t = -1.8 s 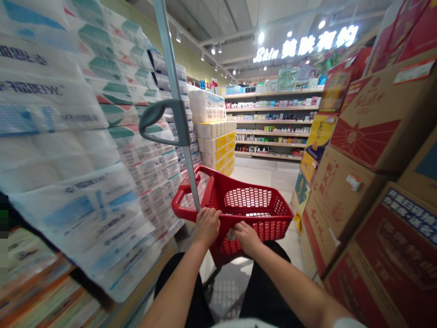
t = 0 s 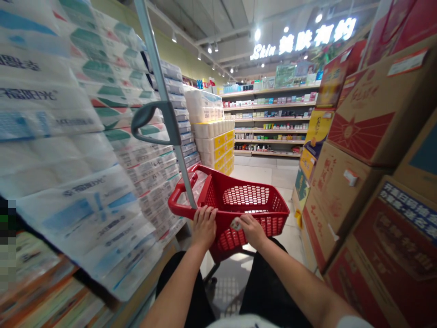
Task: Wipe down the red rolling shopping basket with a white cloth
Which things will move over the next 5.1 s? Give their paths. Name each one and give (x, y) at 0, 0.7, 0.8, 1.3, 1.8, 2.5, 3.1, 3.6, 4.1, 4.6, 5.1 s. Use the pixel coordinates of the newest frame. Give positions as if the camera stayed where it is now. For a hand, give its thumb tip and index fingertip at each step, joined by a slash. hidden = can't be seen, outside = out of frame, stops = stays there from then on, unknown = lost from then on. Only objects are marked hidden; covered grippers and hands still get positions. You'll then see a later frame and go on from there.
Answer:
crumpled white cloth: (236, 223) (238, 218) (238, 218) (241, 223) (237, 222) (246, 224) (247, 227) (241, 228) (239, 233) (237, 236) (234, 233)
right hand: (242, 224)/(235, 220) (245, 220)/(239, 216) (245, 220)/(239, 218) (245, 220)/(239, 219) (243, 222)/(237, 221) (252, 222)/(246, 220) (253, 227)/(247, 223) (248, 228)/(242, 225) (246, 233)/(239, 231) (244, 235)/(236, 232) (241, 236)/(234, 233)

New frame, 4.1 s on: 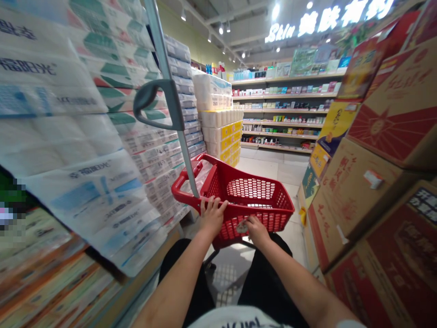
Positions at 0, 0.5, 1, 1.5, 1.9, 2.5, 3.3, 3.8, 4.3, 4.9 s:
crumpled white cloth: (243, 227) (241, 230) (237, 227) (239, 232) (236, 230) (240, 227) (246, 212) (246, 215) (247, 216) (228, 208)
left hand: (222, 212)/(227, 202) (223, 213)/(228, 203) (222, 213)/(228, 203) (222, 214)/(228, 203) (223, 214)/(228, 203) (223, 214)/(228, 203) (246, 248)/(261, 242) unknown
right hand: (250, 228)/(243, 225) (247, 230)/(240, 226) (245, 230)/(238, 226) (242, 234)/(236, 228) (241, 230)/(235, 228) (250, 229)/(240, 223) (252, 215)/(247, 208) (251, 216)/(247, 209) (252, 217)/(248, 212) (237, 212)/(230, 200)

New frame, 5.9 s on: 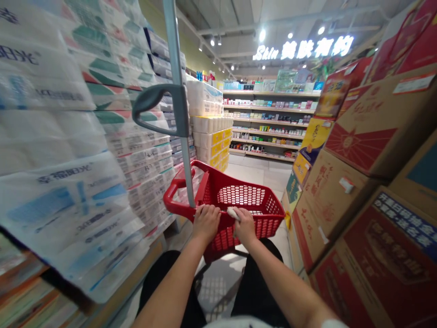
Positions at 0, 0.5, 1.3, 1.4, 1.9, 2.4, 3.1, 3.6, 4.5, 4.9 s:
crumpled white cloth: (233, 214) (223, 209) (221, 218) (217, 219) (230, 216) (215, 215) (215, 216) (227, 218) (228, 217) (215, 216)
left hand: (220, 214)/(220, 212) (226, 213)/(226, 200) (217, 217)/(221, 211) (214, 217)/(219, 211) (227, 222)/(229, 212) (216, 221)/(218, 209) (214, 221)/(218, 210) (224, 224)/(228, 212) (227, 225)/(229, 213) (213, 223)/(217, 212)
right hand: (237, 219)/(231, 209) (227, 223)/(228, 203) (238, 221)/(236, 213) (239, 222)/(237, 213) (242, 225)/(237, 214) stops

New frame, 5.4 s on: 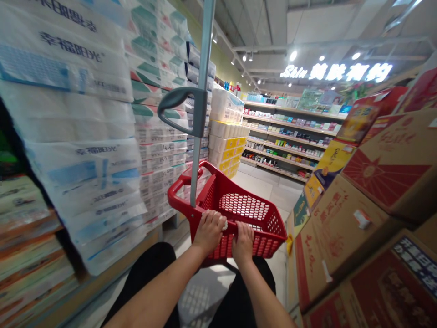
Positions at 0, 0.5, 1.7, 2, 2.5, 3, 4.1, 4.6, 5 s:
crumpled white cloth: (224, 224) (222, 224) (229, 227) (231, 231) (230, 227) (231, 227) (239, 222) (230, 230) (231, 229)
left hand: (221, 230)/(225, 218) (219, 231)/(225, 220) (226, 231)/(233, 222) (225, 233)/(234, 222) (226, 230)/(233, 219) (233, 223)/(234, 217) (220, 217)/(223, 210) (215, 217)/(219, 213) (214, 221)/(221, 214)
right hand: (238, 236)/(236, 222) (238, 237)/(236, 222) (234, 234)/(235, 219) (229, 236)/(232, 217) (223, 234)/(235, 213) (226, 228)/(234, 212) (239, 226)/(241, 216) (234, 235)/(230, 225) (236, 231)/(230, 221)

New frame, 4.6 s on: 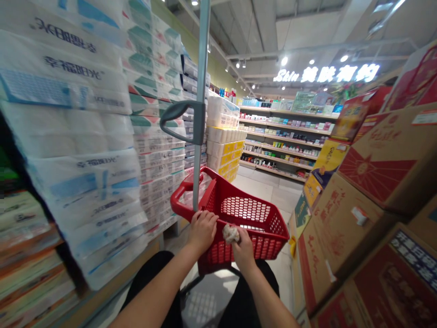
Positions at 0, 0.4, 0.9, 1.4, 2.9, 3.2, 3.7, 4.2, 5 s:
crumpled white cloth: (231, 234) (232, 232) (233, 227) (233, 227) (230, 228) (233, 226) (224, 227) stops
left hand: (215, 222)/(220, 218) (215, 226)/(221, 218) (215, 226)/(221, 219) (215, 226)/(221, 220) (214, 233)/(220, 225) (217, 227)/(220, 221) stops
right hand: (236, 239)/(231, 229) (238, 235)/(231, 225) (239, 231)/(233, 225) (234, 231)/(231, 222) (234, 230)/(227, 225) (238, 227)/(233, 226) (229, 229)/(223, 222) stops

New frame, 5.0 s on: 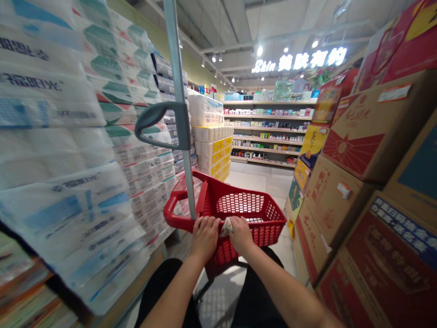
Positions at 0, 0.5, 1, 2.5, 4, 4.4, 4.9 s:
red rolling shopping basket: (230, 215) (230, 216) (231, 215) (232, 215) (239, 210) (234, 212) (232, 211)
crumpled white cloth: (227, 227) (230, 225) (230, 226) (233, 225) (243, 219) stops
left hand: (216, 228)/(221, 220) (216, 229)/(222, 220) (216, 229)/(221, 221) (219, 221)/(221, 221) (229, 215)/(229, 216) (226, 214)/(226, 217) (225, 216)/(225, 217)
right hand: (232, 226)/(227, 221) (234, 226)/(229, 221) (235, 225)/(230, 225) (238, 226)/(232, 219) (246, 218)/(245, 216) (242, 216)/(243, 218) (243, 217)/(243, 219)

